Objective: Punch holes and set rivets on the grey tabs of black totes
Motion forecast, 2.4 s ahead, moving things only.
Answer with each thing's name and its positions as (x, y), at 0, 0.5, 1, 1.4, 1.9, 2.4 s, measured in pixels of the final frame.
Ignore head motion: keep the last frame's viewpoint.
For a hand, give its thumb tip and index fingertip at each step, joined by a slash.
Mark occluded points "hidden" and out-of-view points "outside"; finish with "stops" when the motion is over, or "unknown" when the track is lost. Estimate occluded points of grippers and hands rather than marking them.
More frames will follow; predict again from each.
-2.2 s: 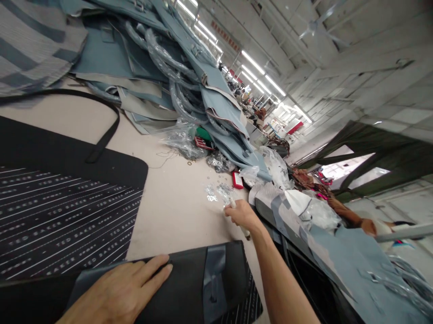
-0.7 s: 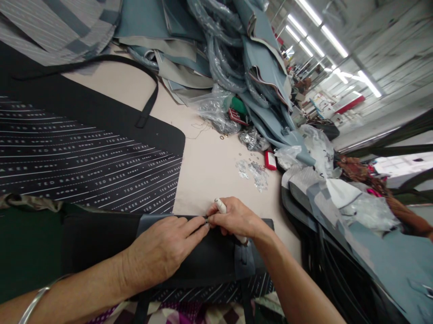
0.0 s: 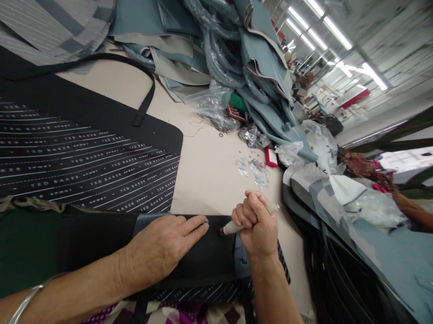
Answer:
white-handled setting tool: (244, 222) (234, 217) (228, 216) (230, 215) (216, 215) (197, 216)
left hand: (182, 234)/(207, 227) (186, 234)/(206, 229) (189, 235)/(206, 230) (190, 235)/(205, 232) (192, 238)/(203, 235) (187, 234)/(209, 228)
right hand: (249, 194)/(246, 198) (261, 188)/(252, 199) (256, 191)/(247, 202) (257, 189)/(247, 203) unknown

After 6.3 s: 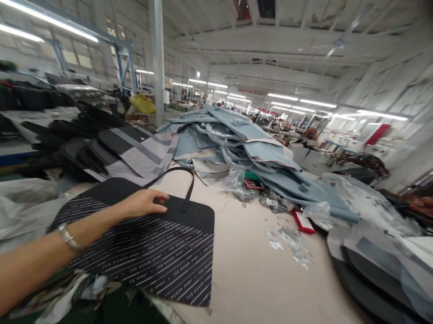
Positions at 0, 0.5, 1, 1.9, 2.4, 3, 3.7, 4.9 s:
black tote panel with grey tabs and striped lining: (135, 238) (166, 264) (207, 298) outside outside outside outside (232, 308)

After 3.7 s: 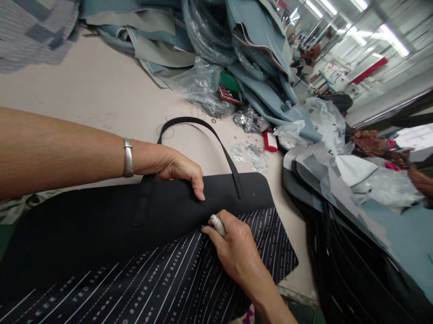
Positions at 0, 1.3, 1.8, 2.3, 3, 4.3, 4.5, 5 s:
black tote panel with grey tabs and striped lining: (162, 245) (171, 206) (187, 190) (188, 195) (190, 203) (182, 208) stops
white-handled setting tool: (221, 227) (281, 232) (256, 244) (286, 211) (291, 194) (225, 176) (226, 175) (239, 179)
left hand: (202, 201)/(197, 210) (203, 189)/(202, 190) (186, 284)/(207, 272) (176, 198)/(195, 197) (192, 190)/(210, 188) (197, 190)/(212, 182) stops
right hand: (207, 229)/(216, 233) (259, 215)/(255, 218) (262, 247)/(244, 238) (277, 206)/(267, 209) (261, 179)/(260, 178) (218, 178)/(220, 183) (219, 176)/(222, 182) (273, 157)/(262, 167)

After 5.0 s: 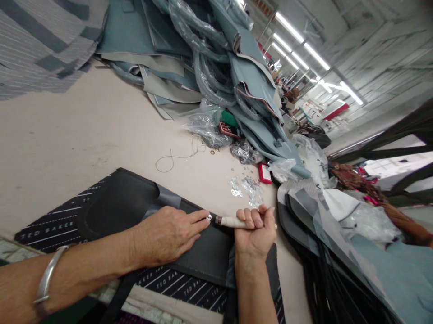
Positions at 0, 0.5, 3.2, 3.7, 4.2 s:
black tote panel with grey tabs and striped lining: (169, 245) (169, 246) (187, 224) stops
white-handled setting tool: (238, 222) (234, 221) (309, 236) (304, 238) (296, 241)
right hand: (273, 203)/(262, 211) (262, 201)/(252, 208) (311, 242)/(309, 225) unknown

